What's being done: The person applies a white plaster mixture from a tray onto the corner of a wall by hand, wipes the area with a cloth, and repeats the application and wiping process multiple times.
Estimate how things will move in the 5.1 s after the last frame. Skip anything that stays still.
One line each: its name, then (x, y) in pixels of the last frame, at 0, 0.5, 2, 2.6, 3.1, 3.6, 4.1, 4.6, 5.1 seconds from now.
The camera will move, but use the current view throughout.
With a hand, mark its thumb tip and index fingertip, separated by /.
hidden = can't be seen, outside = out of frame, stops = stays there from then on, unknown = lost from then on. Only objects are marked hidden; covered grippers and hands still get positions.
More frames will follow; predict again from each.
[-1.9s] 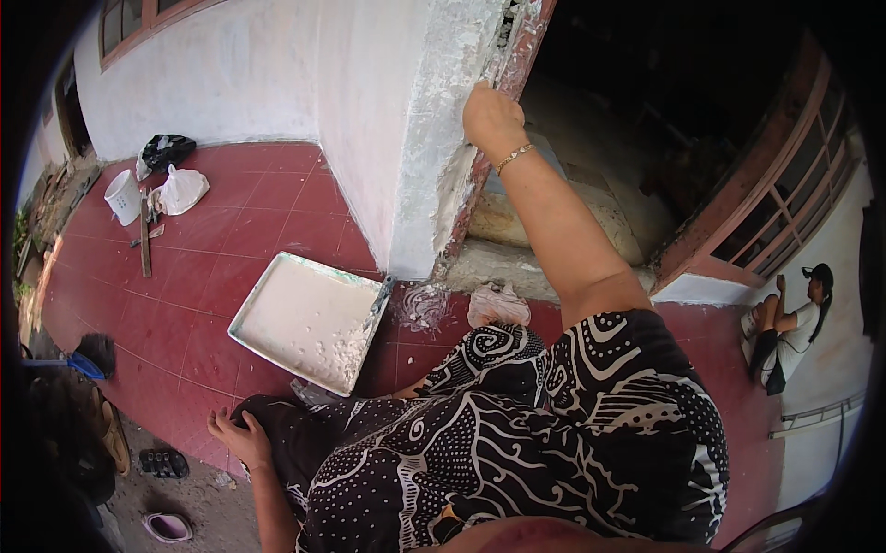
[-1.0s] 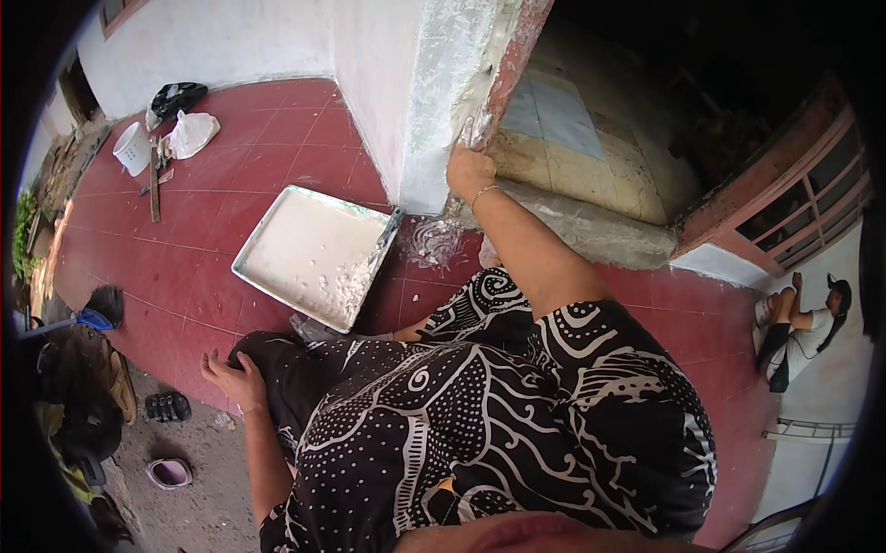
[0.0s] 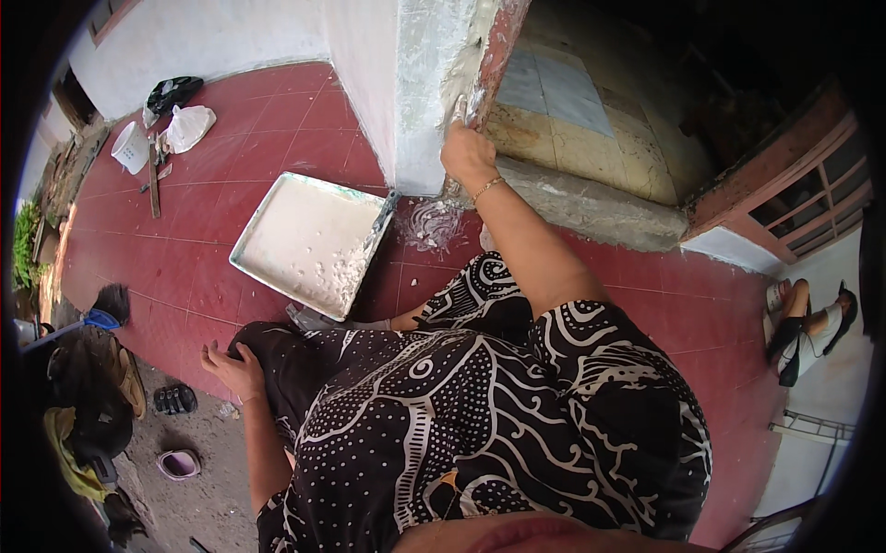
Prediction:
left hand: (234, 346)/(211, 340) (225, 343)/(201, 340) (236, 308)/(229, 303) (241, 306)/(233, 304) (242, 304)/(234, 303) stops
right hand: (456, 142)/(459, 138) (435, 218)/(440, 207) (417, 280)/(416, 264) (417, 274)/(415, 272) (421, 261)/(422, 260) (405, 173)/(395, 173) (437, 31)/(436, 15) outside outside

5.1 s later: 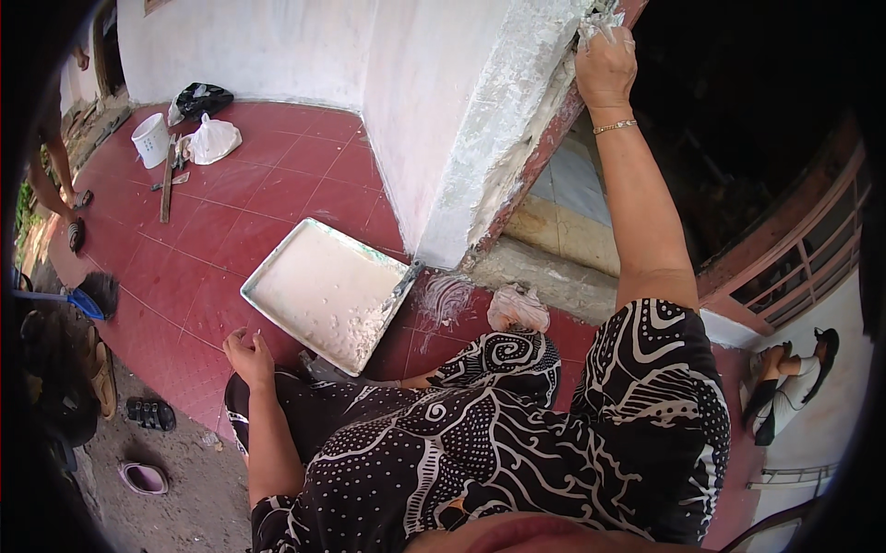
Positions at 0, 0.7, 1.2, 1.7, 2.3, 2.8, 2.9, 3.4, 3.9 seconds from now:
right hand: (587, 38)/(588, 40) (591, 43)/(593, 44) (589, 46)/(592, 48) (580, 45)/(584, 49) (578, 53)/(580, 52) (573, 44)/(583, 39) (552, 53)/(565, 50) (395, 215)/(385, 213) (470, 288)/(471, 288)

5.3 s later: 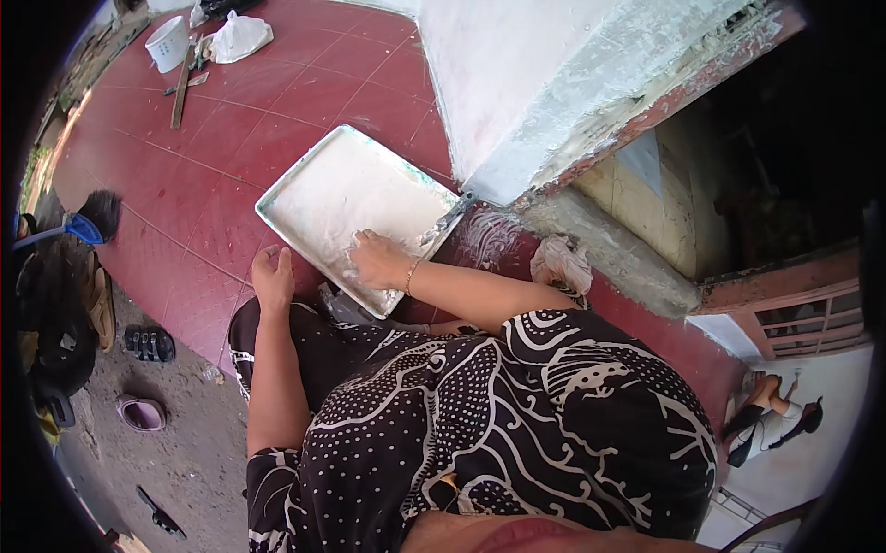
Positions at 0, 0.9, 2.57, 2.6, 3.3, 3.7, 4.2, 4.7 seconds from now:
putty knife: (446, 223) (446, 223) (462, 208) (463, 207) (453, 219) (455, 228) (444, 188) (448, 207)
left hand: (284, 250)/(277, 251) (288, 247)/(278, 249) (318, 258)/(309, 255) stops
right hand: (363, 271)/(360, 259) (401, 279)/(402, 272) (421, 229)/(424, 218) (421, 229)/(423, 218) (411, 245)/(413, 234) (411, 252)/(416, 246) (401, 210)/(404, 208) (400, 227)/(404, 221)

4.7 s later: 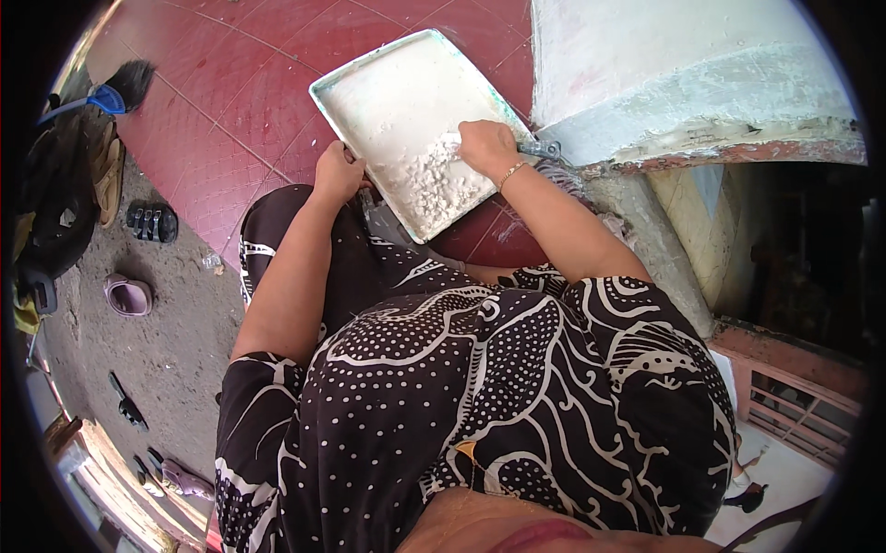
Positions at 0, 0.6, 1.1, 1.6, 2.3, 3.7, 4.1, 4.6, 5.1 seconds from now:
putty knife: (521, 147) (505, 163) (500, 168) (481, 171) (516, 152) (531, 153) (534, 156) (546, 144) (538, 124)
right hand: (460, 150)/(466, 146) (447, 177)/(452, 169) (444, 173)/(448, 169) (422, 181)/(427, 174) (465, 178)/(469, 168) (493, 163)/(494, 159) (488, 168)/(489, 169) (505, 157)/(507, 157) (490, 142)/(490, 135)

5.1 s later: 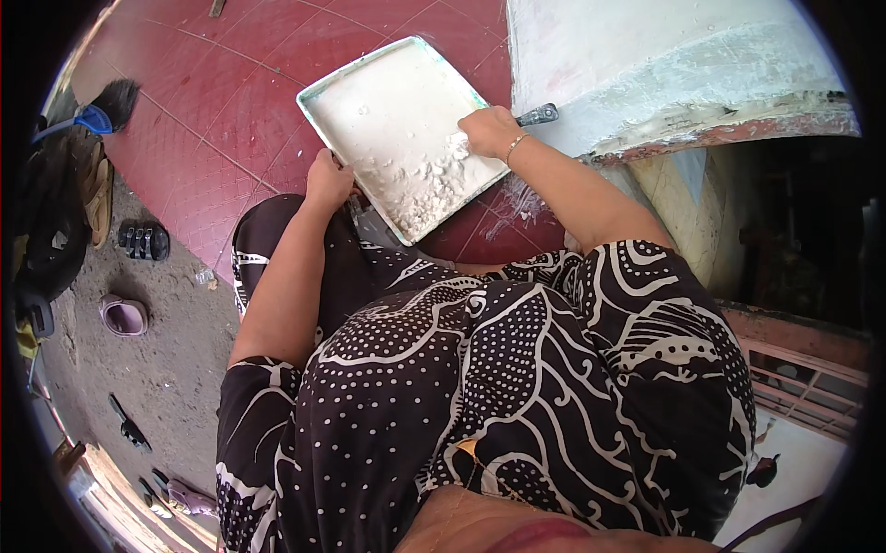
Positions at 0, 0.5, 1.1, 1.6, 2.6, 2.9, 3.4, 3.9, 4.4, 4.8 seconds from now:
putty knife: (518, 122) (505, 136) (516, 152) (504, 149) stops
right hand: (471, 143)/(470, 136) (453, 151)/(455, 146) (468, 153)/(468, 146) (392, 187)/(401, 168) (411, 187)/(411, 182) (403, 154)/(407, 155) (422, 153)/(421, 152) (420, 146)/(419, 142) stops

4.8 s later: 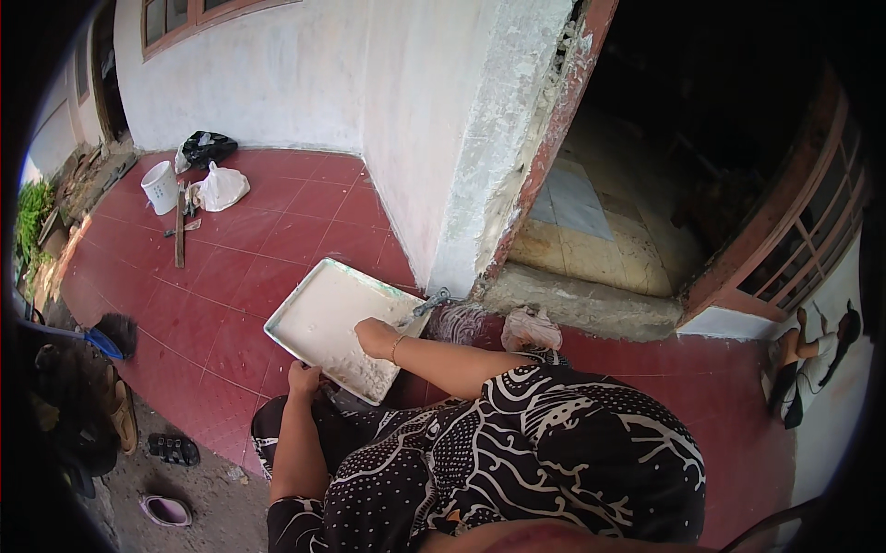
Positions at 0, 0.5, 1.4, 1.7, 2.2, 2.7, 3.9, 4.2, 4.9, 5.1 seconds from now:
right hand: (365, 336)/(363, 337) (366, 338)/(366, 339) (362, 344)/(362, 345) (359, 340)/(358, 338) (378, 234)/(373, 234) (563, 30)/(555, 28) (542, 72)/(554, 71) (536, 75)/(550, 70) (537, 58)/(559, 33) (540, 54)/(550, 24)

